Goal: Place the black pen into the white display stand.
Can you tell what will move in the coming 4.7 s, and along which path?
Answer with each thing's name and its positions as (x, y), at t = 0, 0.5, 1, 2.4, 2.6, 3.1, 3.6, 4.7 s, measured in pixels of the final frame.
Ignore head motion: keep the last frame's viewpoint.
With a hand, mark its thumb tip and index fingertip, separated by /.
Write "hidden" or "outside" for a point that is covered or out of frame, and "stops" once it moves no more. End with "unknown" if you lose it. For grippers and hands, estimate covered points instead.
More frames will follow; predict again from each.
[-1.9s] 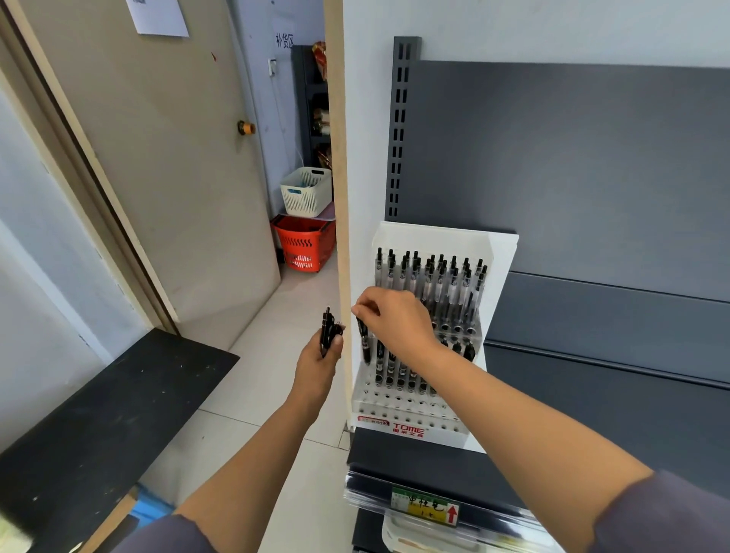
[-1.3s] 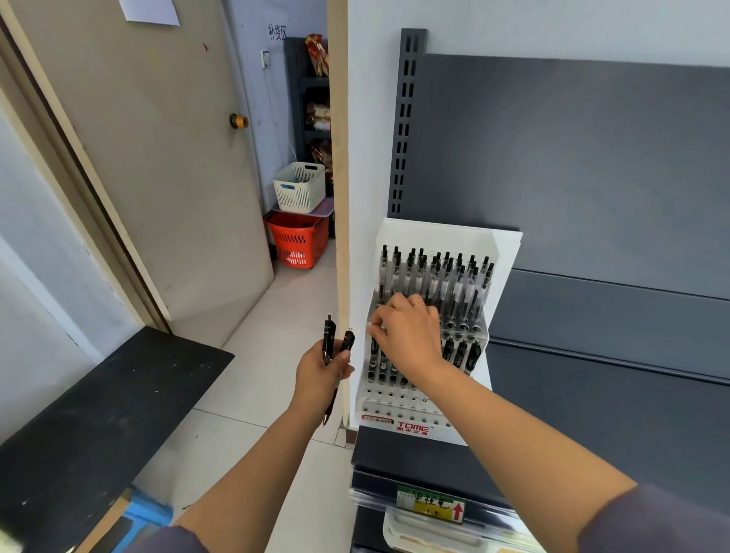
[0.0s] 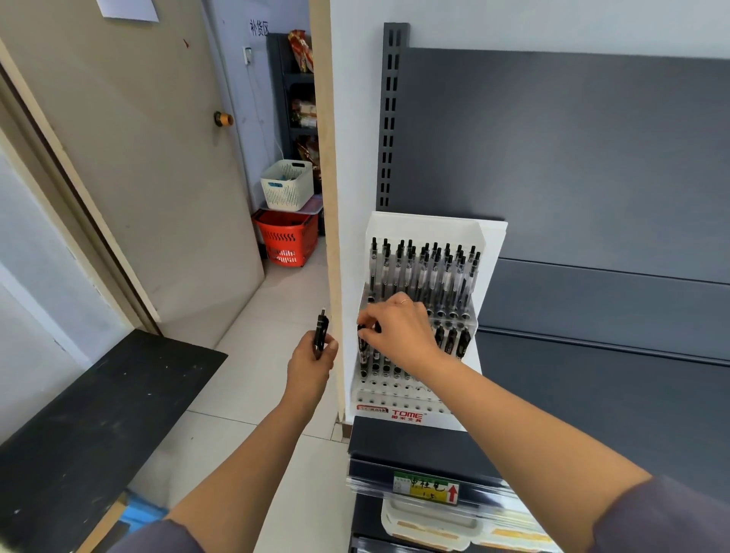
black pen: (319, 337) (333, 332) (360, 348) hidden hidden hidden hidden hidden
left hand: (332, 338)/(334, 340) (331, 334)/(336, 332) (360, 324)/(376, 334) (407, 316)/(409, 306) (551, 342)/(553, 337) outside outside outside
right hand: (359, 325)/(357, 317) (365, 330)/(367, 323) (367, 308)/(360, 296) (419, 325)/(422, 311) (563, 349)/(555, 338) outside outside outside

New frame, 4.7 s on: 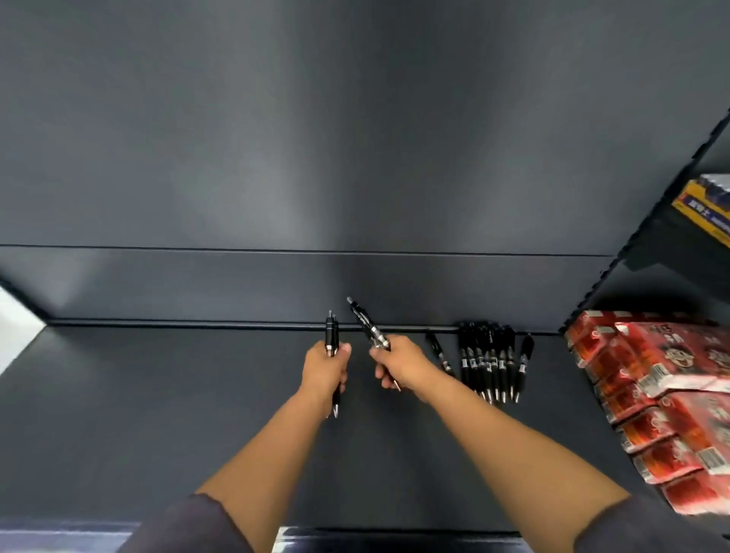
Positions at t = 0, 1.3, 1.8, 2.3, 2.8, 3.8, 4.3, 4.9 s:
bunch of black pens: (333, 359) outside outside outside outside outside outside outside
left hand: (346, 348)/(344, 353) outside outside outside outside outside outside outside
right hand: (373, 349)/(372, 357) outside outside outside outside outside outside outside

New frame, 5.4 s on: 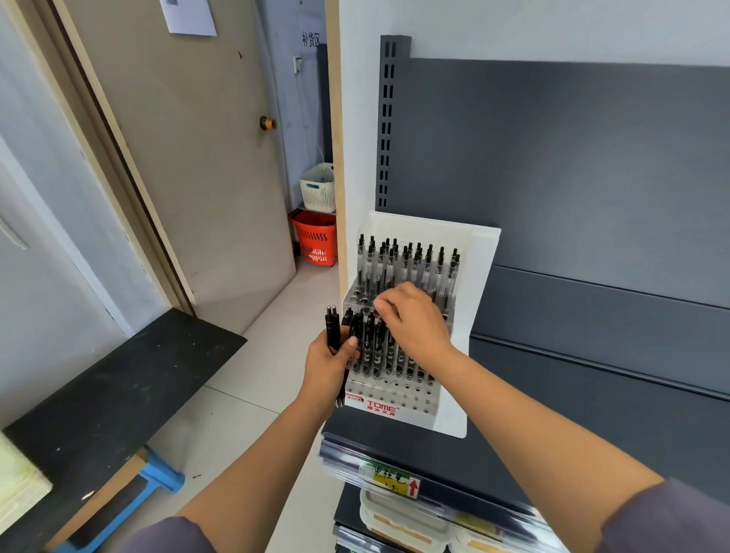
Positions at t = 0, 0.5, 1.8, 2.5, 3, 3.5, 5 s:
bunch of black pens: (336, 351) (375, 355) (356, 366) (387, 349) (372, 356) (373, 351) hidden
black pen: hidden hidden (368, 374) (418, 351) (408, 349) (403, 356) hidden
left hand: (353, 337)/(354, 332) (391, 341)/(394, 335) (370, 342)/(369, 331) (404, 340)/(410, 333) (389, 346)/(391, 345) (378, 345)/(387, 348) (399, 335)/(406, 318)
right hand: (374, 301)/(374, 304) (401, 314)/(405, 321) (389, 324)/(389, 322) (421, 303)/(420, 309) (406, 317)/(403, 313) (398, 324)/(401, 322) (427, 304)/(425, 308)

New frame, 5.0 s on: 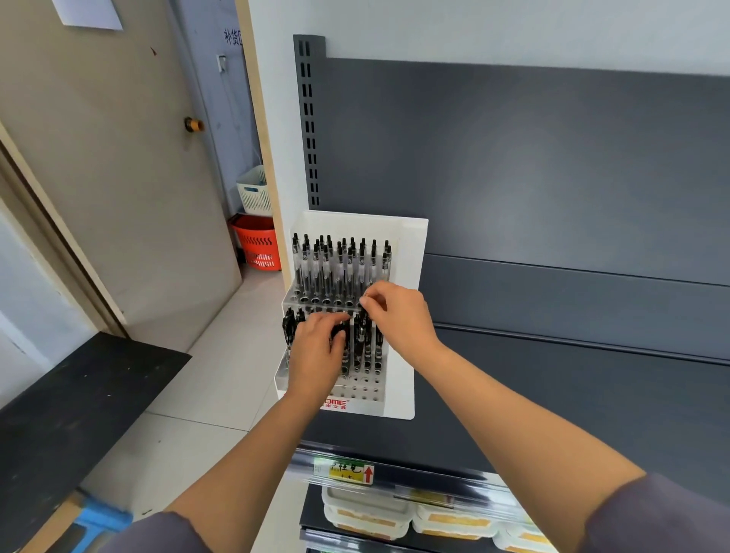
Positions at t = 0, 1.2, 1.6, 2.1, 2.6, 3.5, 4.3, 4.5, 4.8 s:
bunch of black pens: hidden hidden hidden hidden hidden outside (438, 422) (413, 395) (380, 369)
black pen: hidden hidden hidden hidden hidden hidden hidden (434, 389) (408, 337)
left hand: (339, 328)/(345, 312) (664, 386)/(662, 385) outside outside outside outside (440, 390)/(443, 394) (422, 368)/(423, 372) (382, 341)/(372, 344)
right hand: (363, 295)/(362, 299) (687, 387)/(675, 377) outside outside outside outside (437, 356)/(419, 360) (415, 337)/(421, 340) (399, 293)/(406, 296)

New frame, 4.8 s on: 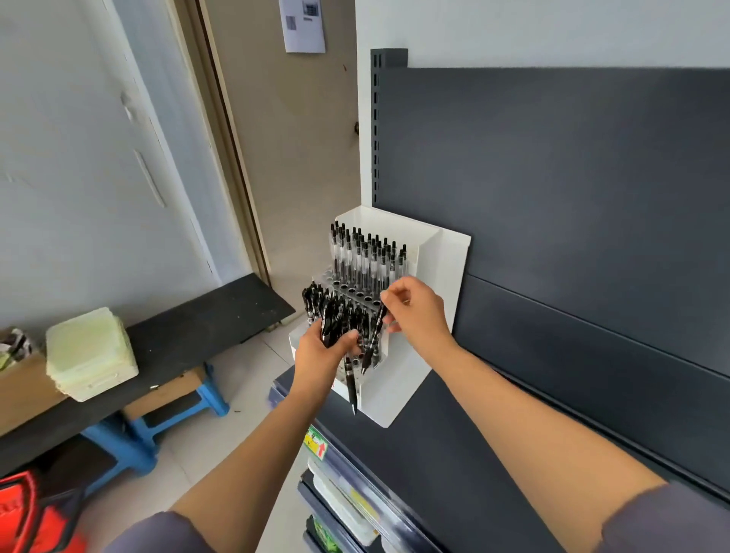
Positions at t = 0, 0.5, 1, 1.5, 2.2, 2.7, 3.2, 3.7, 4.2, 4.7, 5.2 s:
bunch of black pens: (341, 353) (325, 335) (320, 335) (323, 326) (308, 348) (320, 351) (332, 342) (318, 331) (316, 329) (326, 348) (325, 350)
black pen: (374, 336) (358, 334) hidden hidden hidden hidden hidden hidden hidden hidden hidden
left hand: (353, 331)/(346, 330) (332, 319)/(335, 320) (342, 335)/(334, 331) (337, 320)/(346, 321) (325, 342)/(328, 347) (334, 348)/(337, 341) (349, 341)/(356, 333) (330, 335)/(336, 339) (317, 321)/(328, 332) (334, 343)/(336, 333) (340, 338)/(340, 325)
right hand: (384, 294)/(384, 297) (352, 311)/(357, 313) (359, 302)/(362, 304) (372, 297)/(367, 302) (367, 305)/(370, 310) (368, 314)/(372, 312) (358, 315)/(355, 327) (363, 306)/(364, 314) (355, 308)/(362, 308) (355, 321)/(366, 316) (338, 306)/(337, 309)

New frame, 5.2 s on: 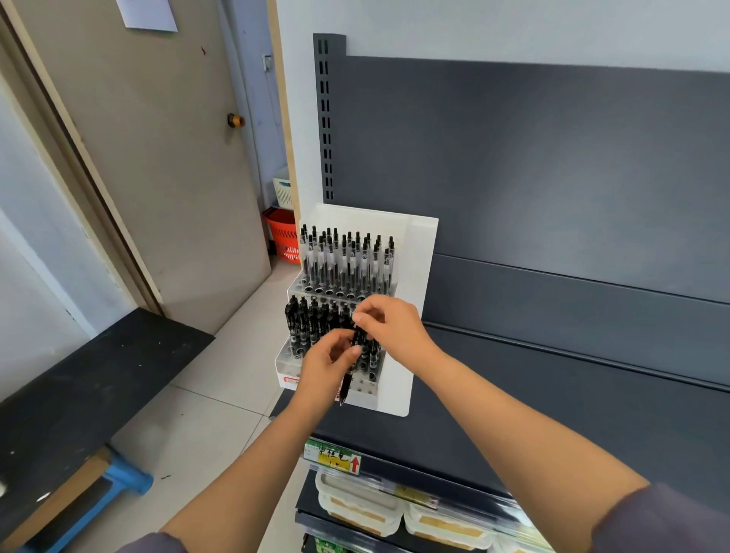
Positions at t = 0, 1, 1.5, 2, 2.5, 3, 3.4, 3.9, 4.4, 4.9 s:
bunch of black pens: hidden hidden hidden hidden hidden hidden hidden outside (535, 408) (419, 398)
bunch of black pens: hidden hidden hidden hidden hidden hidden outside outside (571, 410) hidden
left hand: (359, 345)/(360, 332) (340, 333)/(350, 308) (448, 339)/(447, 331) outside outside outside outside outside (548, 381)/(557, 385) (424, 365)/(427, 355)
right hand: (353, 314)/(351, 317) (355, 324)/(360, 313) (461, 330)/(462, 321) outside outside outside outside outside (554, 408)/(558, 425) (412, 337)/(401, 331)

